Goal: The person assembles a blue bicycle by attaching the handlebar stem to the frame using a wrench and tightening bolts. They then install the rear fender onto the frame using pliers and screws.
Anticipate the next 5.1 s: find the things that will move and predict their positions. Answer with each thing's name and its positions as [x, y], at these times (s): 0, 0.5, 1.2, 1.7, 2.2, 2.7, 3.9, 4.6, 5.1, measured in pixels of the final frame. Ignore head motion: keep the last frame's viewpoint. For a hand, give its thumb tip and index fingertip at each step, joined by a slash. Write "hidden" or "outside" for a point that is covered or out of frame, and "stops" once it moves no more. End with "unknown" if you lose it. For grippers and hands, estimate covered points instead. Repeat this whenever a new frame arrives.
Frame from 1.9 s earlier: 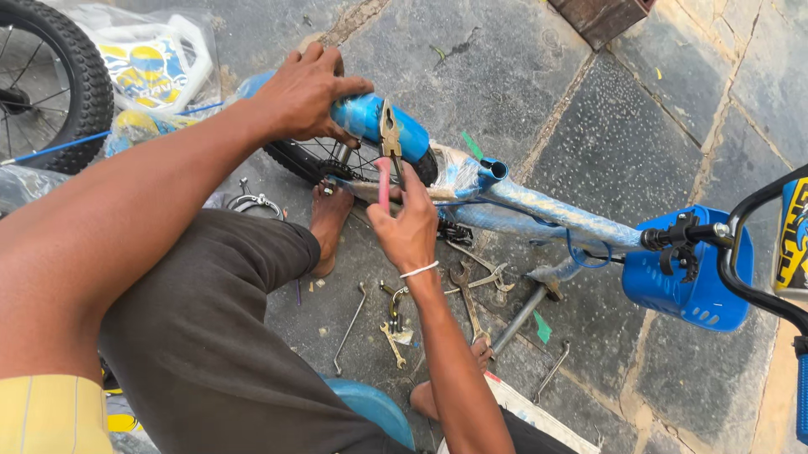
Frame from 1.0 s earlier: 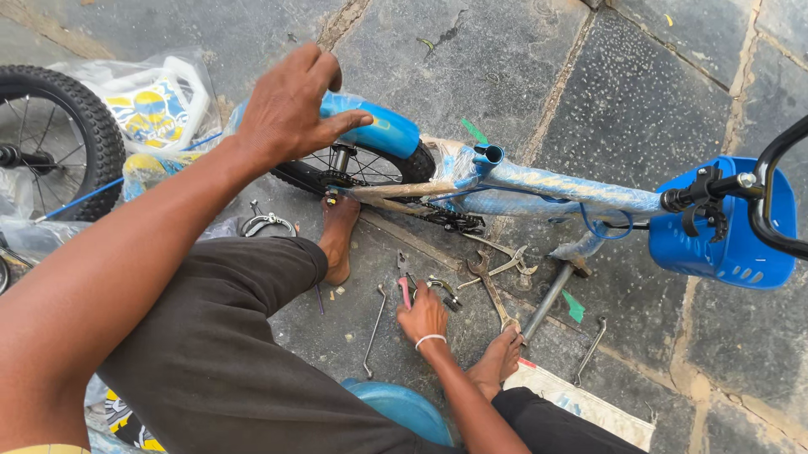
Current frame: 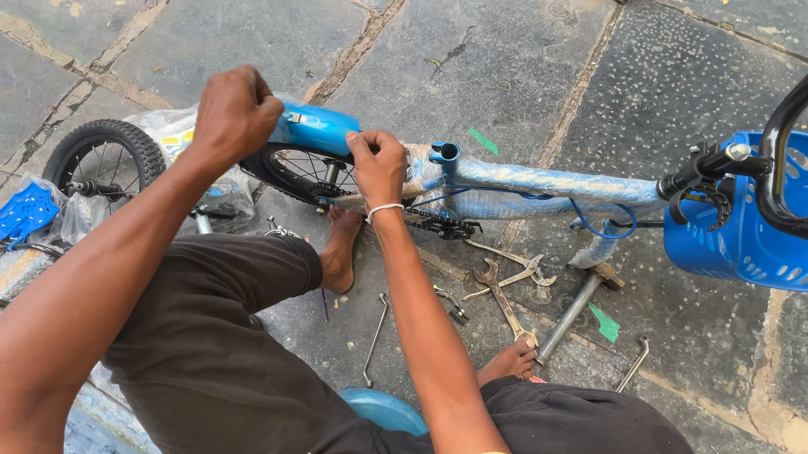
blue plastic-wrapped rear fender: [290, 122] [308, 126] [297, 120] [297, 120] [294, 126] [292, 128] [280, 137] [275, 127] [290, 132]
left hand: [272, 102]/[265, 103] [315, 111]/[305, 110] [309, 142]/[311, 78] [343, 167]/[357, 112] [263, 167]/[250, 89] [322, 164]/[310, 115] [294, 159]/[276, 107] [288, 150]/[282, 95] [289, 149]/[289, 102]
right hand: [352, 135]/[357, 144] [350, 134]/[348, 139] [363, 127]/[351, 130] [358, 134]/[346, 133] [370, 134]/[360, 134] [395, 143]/[389, 139] [346, 114]/[353, 112] [331, 142]/[345, 146] [360, 110]/[364, 116]

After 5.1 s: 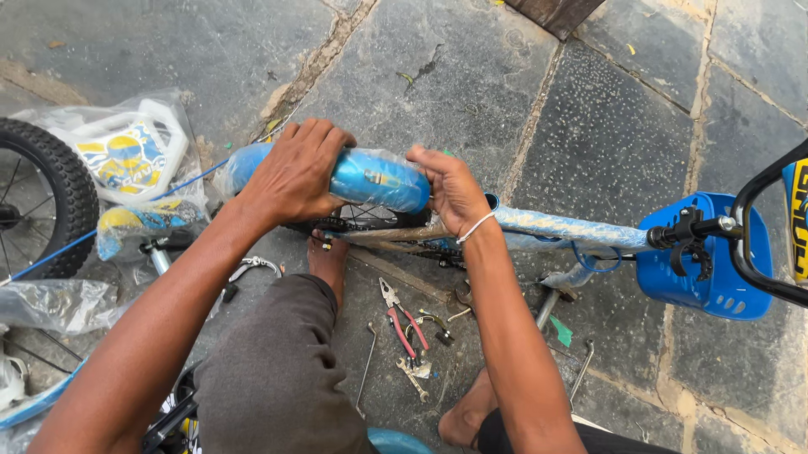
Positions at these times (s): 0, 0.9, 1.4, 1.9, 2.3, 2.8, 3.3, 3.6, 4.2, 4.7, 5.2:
blue plastic-wrapped rear fender: [336, 172] [341, 167] [341, 169] [344, 166] [344, 172] [344, 182] [342, 177] [350, 181] [343, 173] [336, 175] [326, 173]
left hand: [341, 194]/[350, 142] [358, 209]/[350, 145] [354, 208]/[352, 145] [344, 201]/[352, 146] [336, 193]/[358, 154] [338, 198]/[361, 166] [331, 194]/[359, 159] [334, 195]/[360, 162] [364, 216]/[407, 172] [363, 208]/[351, 194] [351, 193]/[364, 181]
right hand: [423, 155]/[413, 157] [403, 202]/[401, 195] [402, 228]/[406, 193] [380, 228]/[382, 195] [383, 214]/[381, 209] [399, 232]/[399, 222] [444, 225]/[451, 210] [419, 200]/[419, 181] [446, 200]/[417, 200] [435, 192]/[425, 199] [421, 202]/[423, 208]

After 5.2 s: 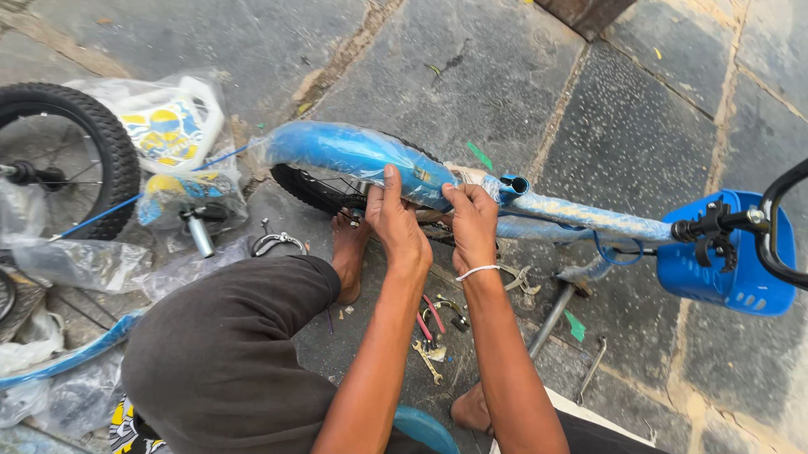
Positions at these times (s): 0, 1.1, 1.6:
pink-handled pliers: [425, 313] hidden [510, 269]
left hand: [384, 170]/[395, 162] [434, 172]/[418, 160] [439, 167]/[438, 167]
right hand: [448, 185]/[448, 192] [439, 295]/[439, 292] [511, 309]/[512, 286]

